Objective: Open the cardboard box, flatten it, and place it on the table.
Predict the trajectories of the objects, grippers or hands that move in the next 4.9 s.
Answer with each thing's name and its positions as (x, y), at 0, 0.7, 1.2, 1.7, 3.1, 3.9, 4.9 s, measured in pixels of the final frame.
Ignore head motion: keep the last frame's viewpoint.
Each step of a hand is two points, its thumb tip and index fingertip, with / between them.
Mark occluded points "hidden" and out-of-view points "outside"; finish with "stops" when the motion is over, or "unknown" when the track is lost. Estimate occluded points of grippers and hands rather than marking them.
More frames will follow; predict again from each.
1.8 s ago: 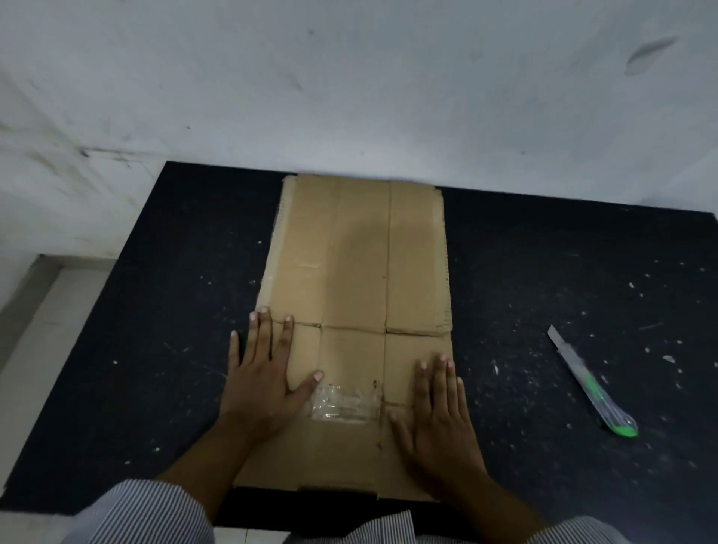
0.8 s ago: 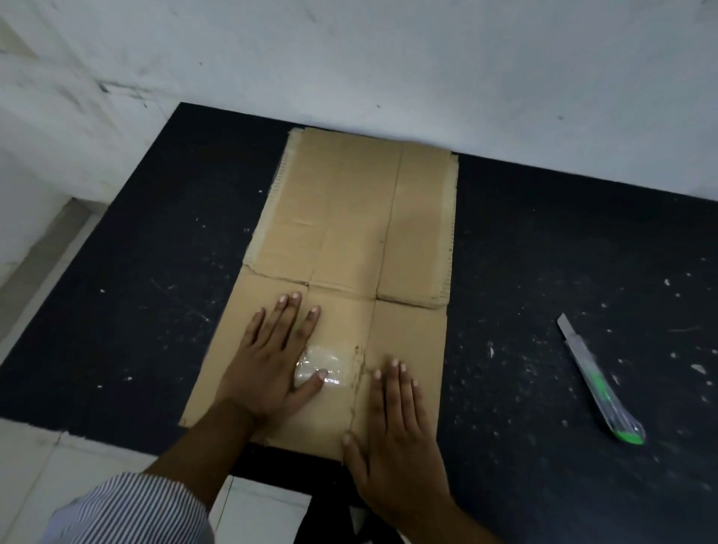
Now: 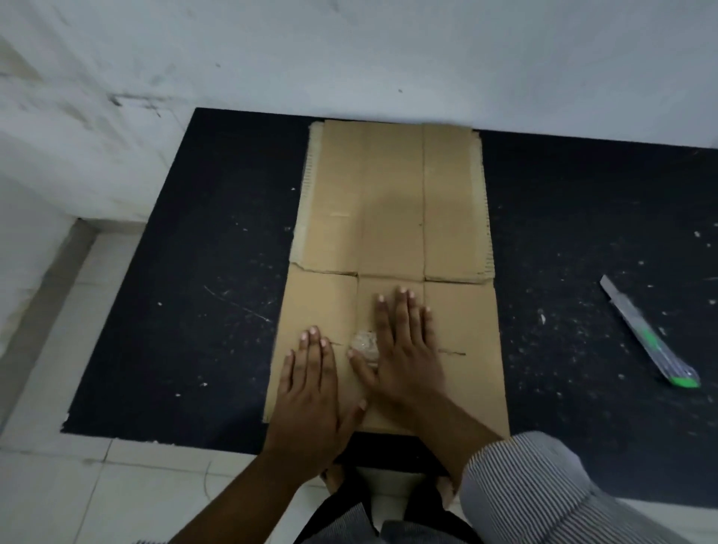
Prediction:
flattened cardboard box: (390, 278) (390, 278) (390, 278) (390, 278) (390, 278) (389, 278) (224, 252)
left hand: (361, 396)/(321, 345) (357, 350)/(326, 293) (366, 222)/(337, 180) (367, 222)/(337, 178) (365, 219)/(335, 177) (334, 303)/(316, 258) (199, 293)/(172, 259)
right hand: (357, 349)/(391, 298) (402, 348)/(432, 307) (403, 344)/(433, 306) (419, 197)/(452, 174) (424, 220)/(449, 192) (424, 304)/(447, 265) (272, 309)/(304, 263)

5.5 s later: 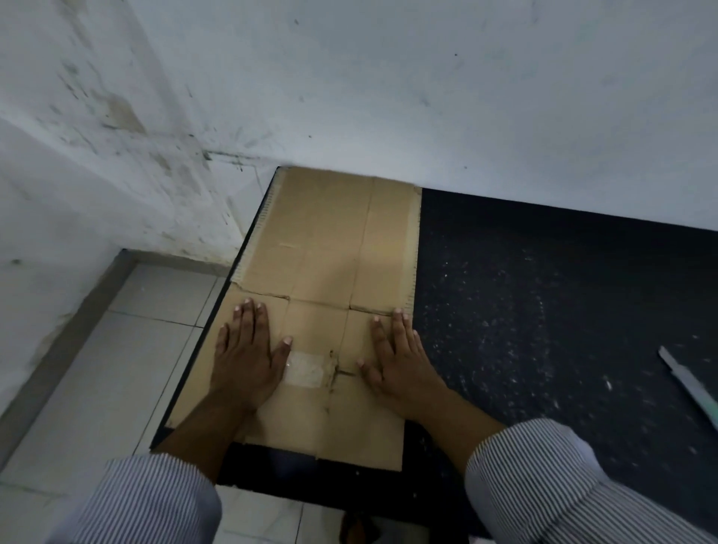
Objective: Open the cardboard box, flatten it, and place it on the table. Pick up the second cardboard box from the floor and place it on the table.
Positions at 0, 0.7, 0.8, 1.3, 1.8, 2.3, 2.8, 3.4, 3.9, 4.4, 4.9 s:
left hand: (286, 338)/(255, 304) (631, 382)/(619, 395) (717, 407)/(704, 421) outside outside outside outside outside outside outside outside/(703, 302)
right hand: (361, 357)/(380, 314) outside outside outside outside outside outside outside outside outside outside

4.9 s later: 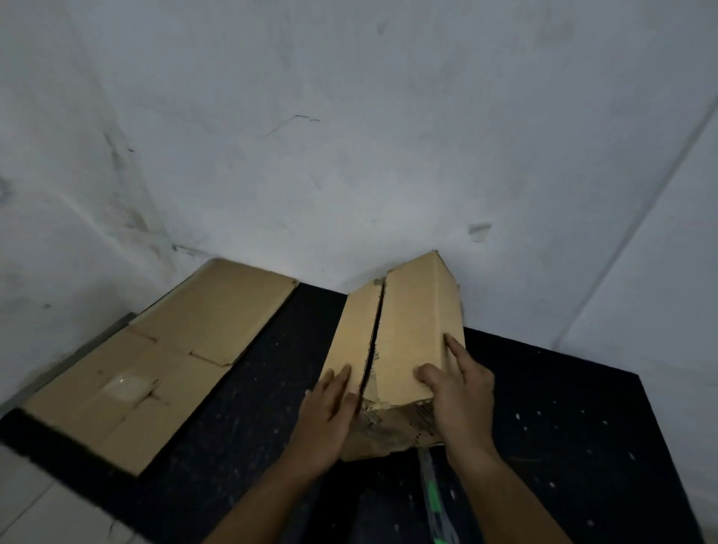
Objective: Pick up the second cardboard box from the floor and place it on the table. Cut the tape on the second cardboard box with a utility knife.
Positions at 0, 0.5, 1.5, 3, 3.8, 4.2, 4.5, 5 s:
taped cardboard box: (395, 353) (344, 334) (316, 340) (301, 361) (319, 366) (316, 360) (321, 363) (325, 364)
gray and green utility knife: (434, 499) (434, 499) (434, 499) (434, 499) (436, 414) (343, 329) (340, 325) (336, 300)
left hand: (355, 386)/(348, 359) (297, 349)/(317, 342) (346, 321)/(345, 276) (275, 371)/(283, 332) (294, 377)/(295, 337) (294, 364)/(296, 332) (317, 319)/(320, 296) (326, 301)/(332, 283)
right hand: (413, 373)/(437, 333) (319, 354)/(358, 311) (352, 384)/(345, 393) (321, 395)/(349, 373) (428, 427)/(441, 408) (338, 334)/(345, 323) (321, 340)/(341, 322) (324, 304)/(344, 289)

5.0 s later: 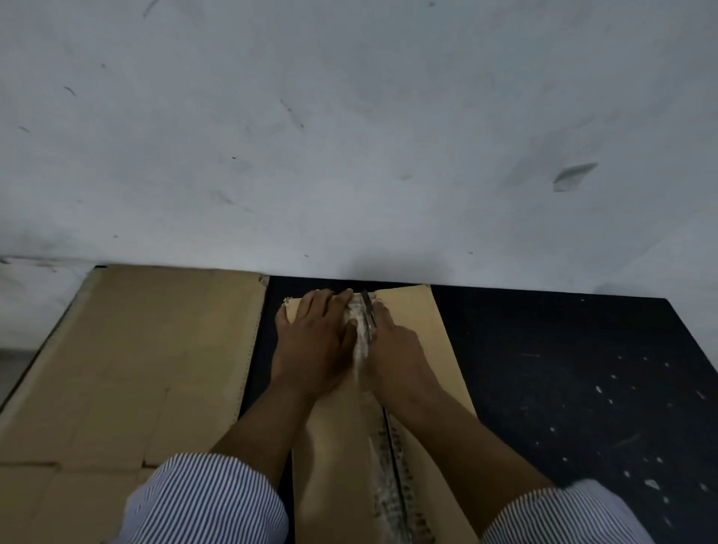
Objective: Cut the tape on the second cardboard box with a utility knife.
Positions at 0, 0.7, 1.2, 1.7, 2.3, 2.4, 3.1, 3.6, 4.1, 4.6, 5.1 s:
taped cardboard box: (376, 409) (373, 423) (374, 419) (381, 446) (387, 425) (389, 427) (394, 436) (383, 441) (385, 437) (380, 423) (382, 422)
gray and green utility knife: (370, 317) (366, 320) (377, 391) (415, 462) outside outside outside outside outside outside outside
left hand: (349, 319)/(346, 286) (342, 317)/(344, 284) (346, 323)/(345, 284) outside/(347, 416) (387, 540)/(349, 394) (390, 536)/(352, 391) outside/(413, 467) (400, 532)/(408, 475) (410, 508)/(411, 461) (403, 467)/(437, 416) (414, 458)/(435, 416)
right hand: (360, 333)/(375, 295) (356, 337)/(364, 305) (387, 418)/(379, 390) (389, 443)/(400, 448) outside outside outside/(453, 534) outside outside outside/(496, 499) outside

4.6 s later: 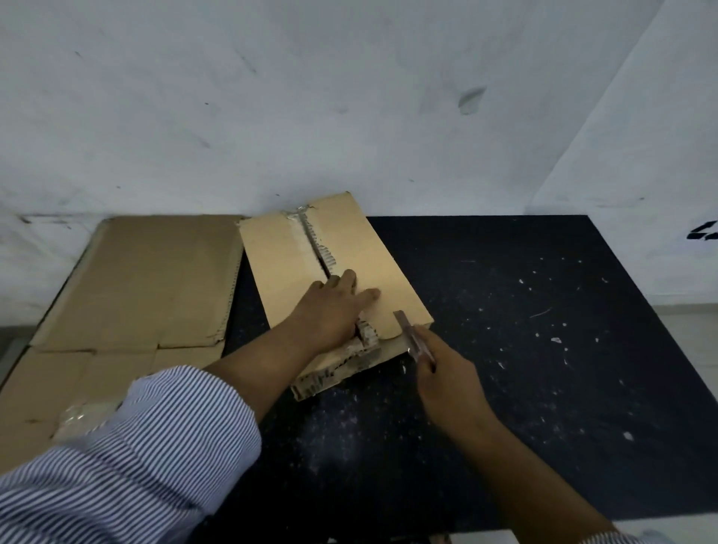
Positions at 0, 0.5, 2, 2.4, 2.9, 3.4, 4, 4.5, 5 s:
taped cardboard box: (332, 290) (334, 290) (338, 298) (341, 309) (344, 311) (345, 314) (344, 315) (343, 318) (382, 321)
gray and green utility knife: (417, 347) (404, 367) (475, 352) (471, 330) (443, 388) (410, 374) (495, 343) (438, 340) (511, 279)
left hand: (351, 319)/(375, 284) (358, 312)/(375, 285) (361, 323)/(375, 296) (373, 339)/(397, 313) (378, 336)/(396, 315) (380, 333)/(396, 315) (375, 340)/(393, 319) (375, 350)/(353, 289) (420, 326)/(391, 302)
right hand: (421, 351)/(410, 319) (411, 368)/(391, 335) (470, 354)/(456, 332) (463, 335)/(458, 332) (432, 388)/(422, 364) (421, 382)/(423, 378) (483, 349)/(486, 357) (419, 346)/(423, 357) (498, 288)/(490, 298)

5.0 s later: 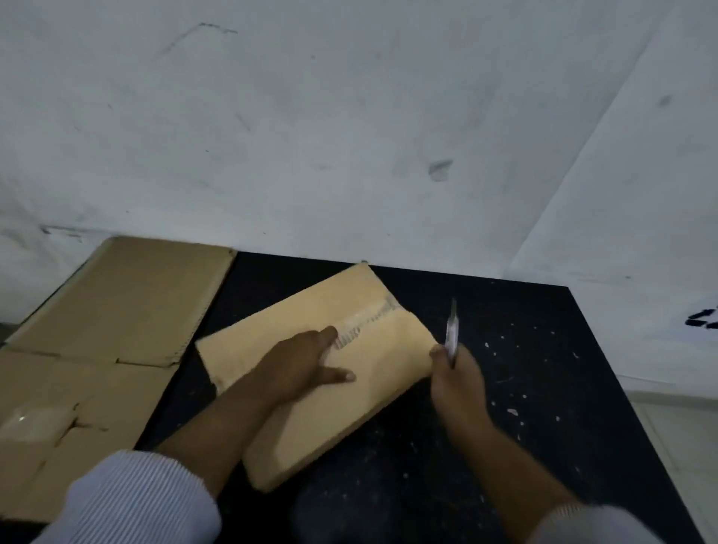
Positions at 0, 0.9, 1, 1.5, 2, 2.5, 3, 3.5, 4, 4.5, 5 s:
taped cardboard box: (320, 365) (305, 362) (306, 361) (304, 353) (307, 353) (306, 352) (298, 354) (297, 354) (295, 355) (292, 357) (342, 320)
gray and green utility knife: (452, 340) (413, 360) (414, 356) (436, 397) (424, 387) (450, 378) (434, 375) (419, 365) (463, 345) (467, 367) (472, 392)
left hand: (355, 375)/(336, 347) (378, 409)/(372, 387) (375, 401)/(368, 385) (361, 373)/(361, 373) (361, 377)/(362, 376) (363, 366)/(366, 356) (360, 364)/(372, 331) (363, 354)/(370, 333) (358, 360)/(358, 350) (385, 410)/(357, 341) (318, 385)/(277, 331)
right hand: (439, 347)/(430, 356) (398, 368)/(380, 369) (396, 361)/(378, 365) (423, 401)/(420, 413) (412, 391)/(407, 406) (435, 381)/(429, 395) (420, 382)/(406, 348) (409, 372)/(393, 343) (464, 357)/(452, 334) (367, 354)/(362, 306) (333, 388)/(396, 358)

